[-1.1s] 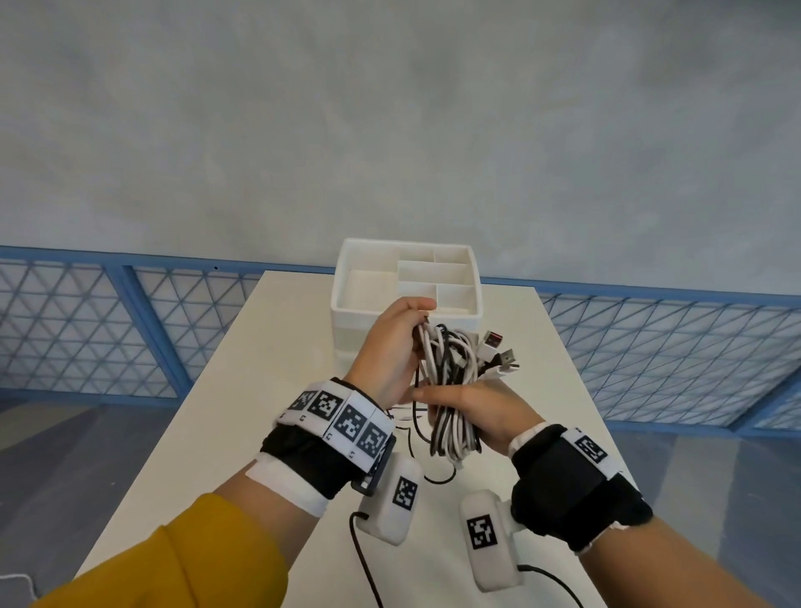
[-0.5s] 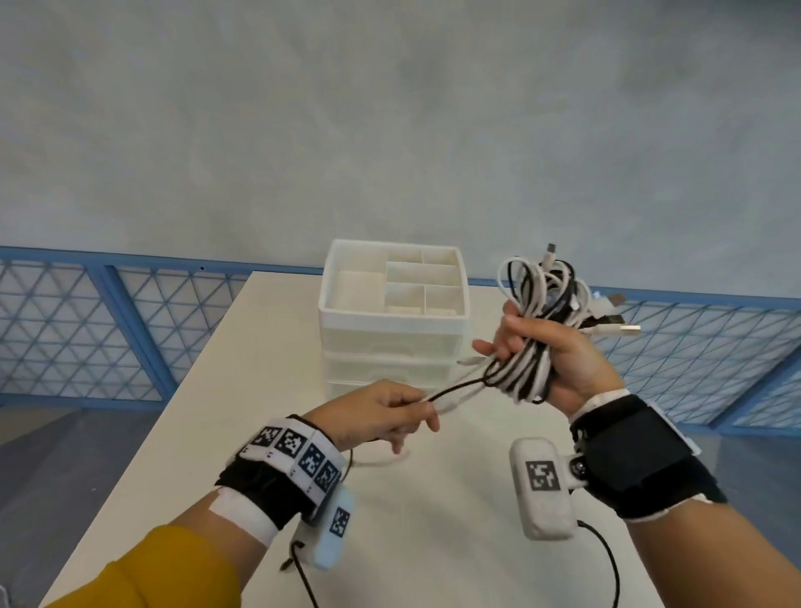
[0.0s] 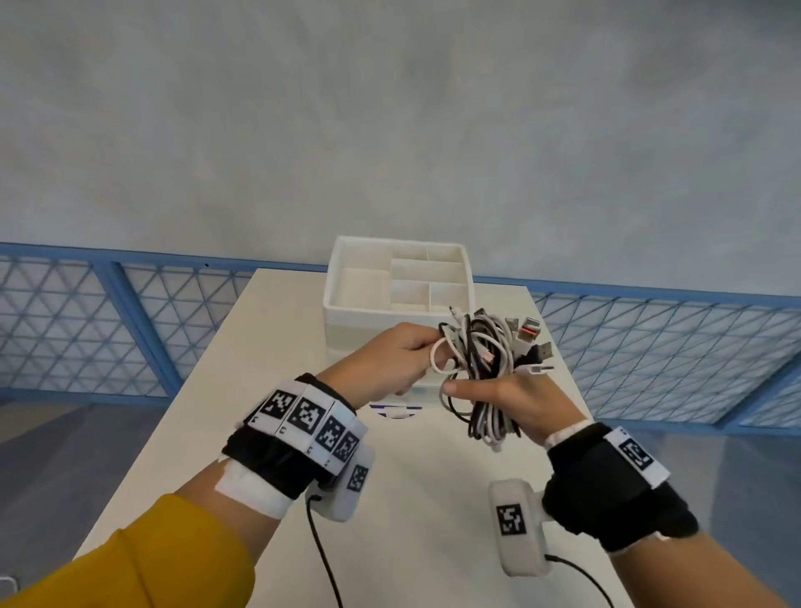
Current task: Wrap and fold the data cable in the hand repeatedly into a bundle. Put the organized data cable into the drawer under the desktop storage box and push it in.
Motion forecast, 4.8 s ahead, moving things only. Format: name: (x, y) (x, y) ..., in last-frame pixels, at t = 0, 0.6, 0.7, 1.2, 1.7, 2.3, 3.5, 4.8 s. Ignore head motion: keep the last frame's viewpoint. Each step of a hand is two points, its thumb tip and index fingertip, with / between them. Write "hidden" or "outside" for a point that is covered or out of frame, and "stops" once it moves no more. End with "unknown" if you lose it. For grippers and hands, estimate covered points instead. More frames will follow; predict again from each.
bundle of black and white data cables: (486, 370) (490, 373) (482, 371) (501, 342) (511, 366) (499, 394) (476, 373) (391, 339)
left hand: (452, 342)/(443, 369) (446, 356)/(450, 367) (449, 354)/(456, 360) (460, 416)/(461, 391) (405, 407)/(404, 415) (474, 357)/(473, 367) (461, 326)/(498, 344) (399, 433)/(406, 403)
right hand: (443, 384)/(445, 347) (446, 379)/(447, 367) (438, 380)/(434, 361) (463, 344)/(463, 346) (473, 389)/(482, 383) (453, 410)/(449, 398) (445, 396)/(438, 388) (415, 339)/(388, 306)

